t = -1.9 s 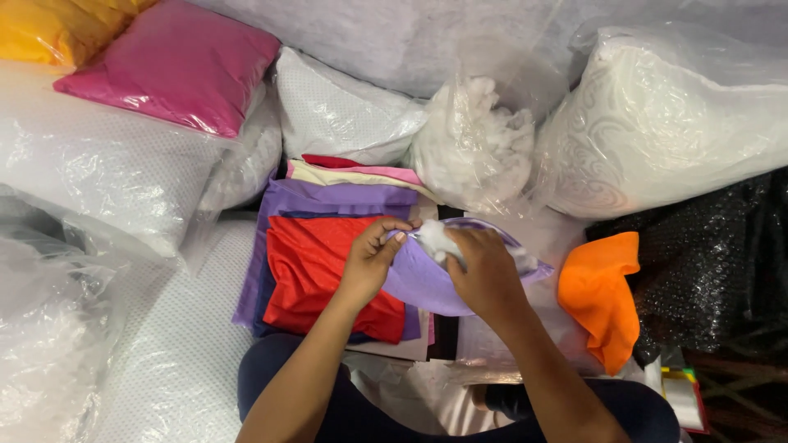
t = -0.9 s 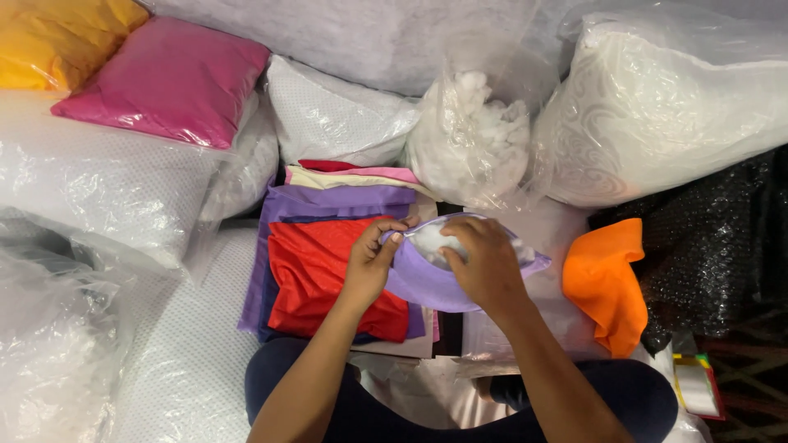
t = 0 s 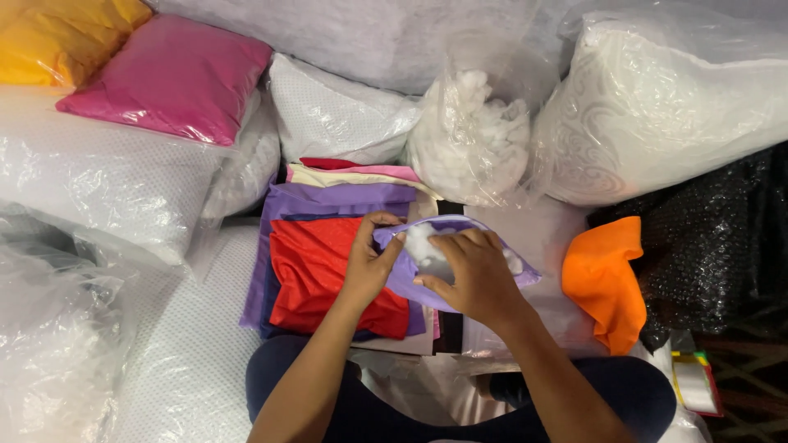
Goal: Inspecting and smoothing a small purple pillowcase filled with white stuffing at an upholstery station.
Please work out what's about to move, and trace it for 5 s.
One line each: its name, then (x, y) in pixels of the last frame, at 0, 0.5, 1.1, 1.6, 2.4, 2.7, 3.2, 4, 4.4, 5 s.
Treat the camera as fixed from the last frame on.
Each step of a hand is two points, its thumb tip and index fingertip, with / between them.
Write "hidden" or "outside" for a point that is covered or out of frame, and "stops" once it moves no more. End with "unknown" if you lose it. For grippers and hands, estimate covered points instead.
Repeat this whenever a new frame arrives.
small purple pillowcase: (451, 262) (452, 255) (449, 263) (445, 263) (446, 260) (459, 256) (461, 241) (468, 215) stops
left hand: (399, 235)/(394, 221) (409, 256)/(406, 225) (403, 241)/(398, 231) (397, 241)/(391, 232) (400, 248)/(405, 228) (441, 294)/(458, 232) (427, 267)/(444, 238) (458, 249)/(457, 230) (447, 238)/(450, 240) (448, 239)/(449, 237)
right hand: (420, 276)/(430, 243) (430, 274)/(420, 242) (428, 272)/(436, 256) (452, 273)/(453, 261) (491, 270)/(485, 263) (491, 266)/(484, 260) (512, 250)/(503, 243) (484, 146)/(486, 122) (509, 101)/(505, 106) (531, 99)/(532, 99)

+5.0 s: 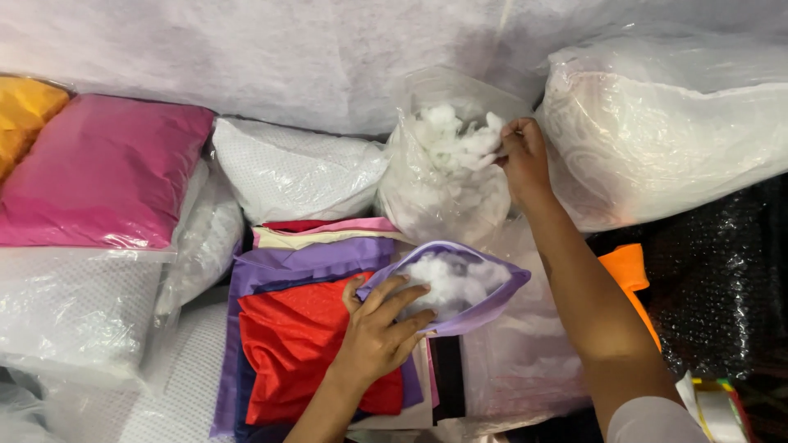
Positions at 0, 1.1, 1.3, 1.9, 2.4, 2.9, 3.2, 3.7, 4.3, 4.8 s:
small purple pillowcase: (446, 289) (436, 308) (445, 317) (444, 326) (445, 319) (445, 327) (438, 317) (436, 324) (437, 312) (442, 311)
tuft of white stuffing: (481, 140) (444, 287) hidden hidden hidden hidden hidden hidden hidden hidden
left hand: (429, 324)/(431, 318) (426, 328)/(426, 317) (441, 349)/(443, 307) (434, 339)/(425, 315) (427, 334)/(416, 319) (432, 354)/(440, 321) (427, 327)/(417, 317) (430, 340)/(416, 328) (381, 318)/(369, 290) (371, 301)/(370, 293)
right hand: (506, 133)/(507, 134) (467, 296)/(462, 290) (462, 318)/(453, 318) (475, 308)/(452, 314) (476, 297)/(467, 291) (453, 348)/(443, 320) (472, 322)/(468, 311) (464, 328)/(461, 317) (460, 323)/(456, 308) (436, 330)/(431, 298)

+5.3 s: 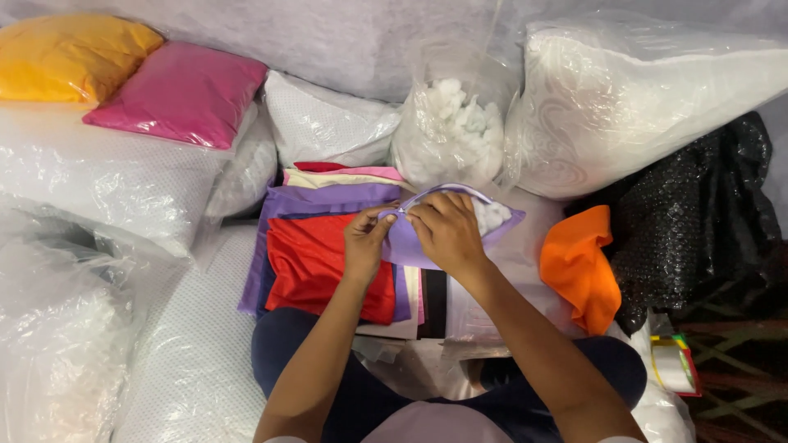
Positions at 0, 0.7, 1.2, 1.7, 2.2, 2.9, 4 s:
left hand: (395, 216)/(395, 208) (398, 221)/(397, 215) (399, 224)/(398, 221) (408, 241)/(394, 224) (417, 236)/(413, 235) (419, 238)/(415, 239) (417, 250)/(413, 249)
right hand: (411, 217)/(412, 216) (408, 213)/(411, 217) (425, 216)/(430, 221) (430, 220)/(434, 223) (431, 225)/(435, 230) (431, 232)/(436, 232) (435, 231)/(437, 235)

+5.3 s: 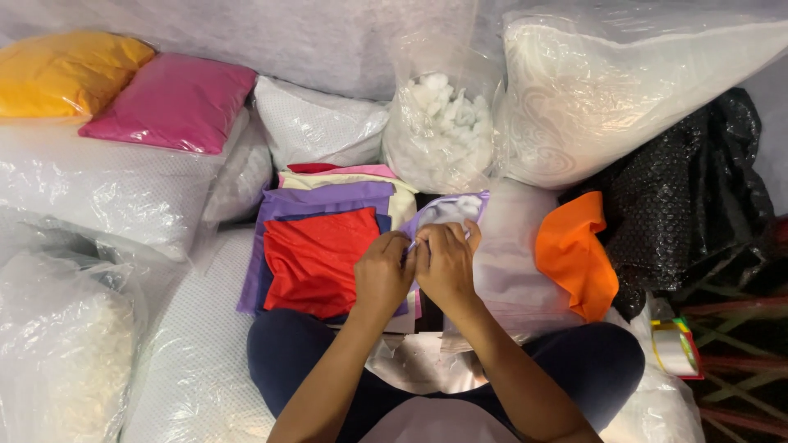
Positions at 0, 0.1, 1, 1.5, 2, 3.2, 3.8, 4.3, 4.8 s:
small purple pillowcase: (435, 236) (435, 237) (431, 242) (436, 240) (434, 241) (429, 245) stops
left hand: (413, 248)/(408, 245) (415, 246)/(410, 244) (406, 242)/(404, 241) (413, 242)/(407, 240) (412, 245)/(408, 245) (423, 243)/(418, 240) (422, 247)/(418, 241) (433, 249)/(423, 231) (427, 248)/(420, 243)
right hand: (420, 238)/(421, 242) (420, 239)/(421, 242) (422, 249)/(422, 230) (416, 236)/(421, 229) (423, 232)/(426, 235) (436, 228)/(439, 232) (441, 228)/(445, 235) (448, 227)/(451, 235) (469, 220)/(468, 226)

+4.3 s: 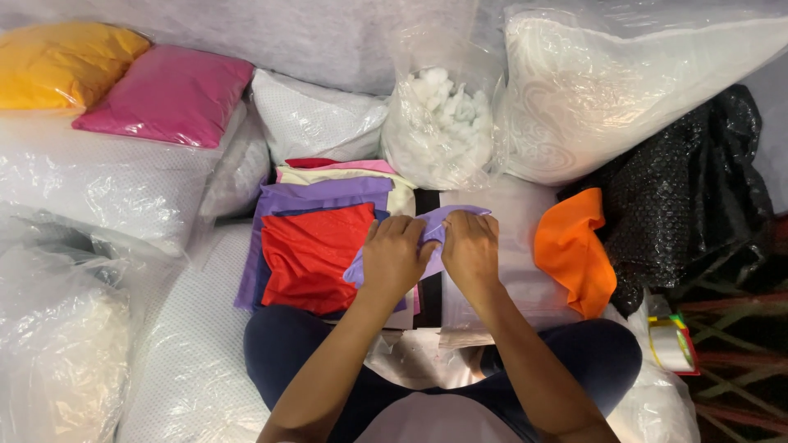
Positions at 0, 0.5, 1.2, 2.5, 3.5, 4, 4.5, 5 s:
small purple pillowcase: (424, 245) (424, 245) (416, 238) (439, 258) (445, 258) (443, 257) (437, 263) (437, 265)
left hand: (432, 244)/(422, 226) (426, 243)/(419, 238) (407, 229)/(405, 226) (435, 265)/(429, 235) (439, 266)/(435, 238) (406, 269)/(387, 252) (394, 278)/(367, 246) (429, 269)/(421, 240)
right hand: (448, 221)/(450, 230) (468, 215)/(467, 221) (454, 265)/(483, 207) (441, 266)/(446, 240) (449, 256)/(463, 230) (454, 263)/(467, 236) (458, 273)/(475, 251) (435, 266)/(443, 239)

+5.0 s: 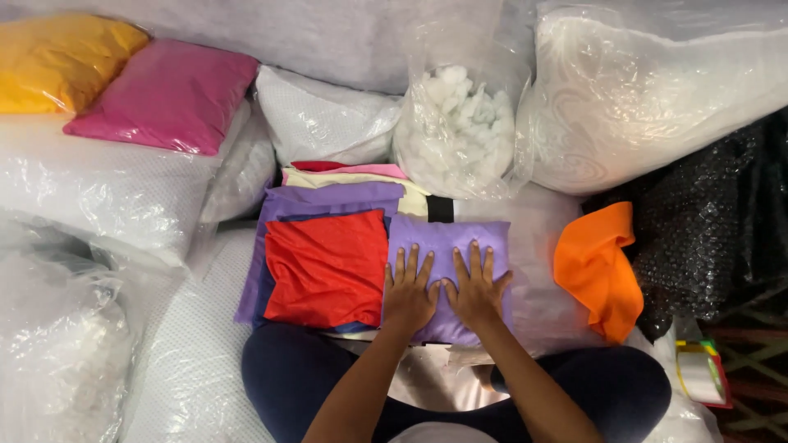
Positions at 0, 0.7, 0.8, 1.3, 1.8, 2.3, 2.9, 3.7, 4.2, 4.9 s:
small purple pillowcase: (448, 279) (447, 281) (447, 278) (448, 279) (449, 279) (448, 278) (451, 285) (456, 250) (448, 291) (448, 282)
left hand: (439, 284)/(432, 253) (437, 282)/(429, 252) (437, 279)/(428, 250) (444, 278)/(434, 242) (447, 269)/(441, 239) (445, 268)/(439, 239) (443, 274)/(435, 241) (405, 267)/(403, 247) (401, 278)/(367, 264) (440, 284)/(435, 254)
right hand: (445, 280)/(455, 252) (435, 258)/(434, 238) (438, 260)/(439, 233) (454, 288)/(461, 261) (451, 270)/(458, 244) (451, 263)/(461, 237) (452, 300)/(463, 269) (496, 300)/(499, 263) (490, 272)/(512, 246) (447, 271)/(457, 241)

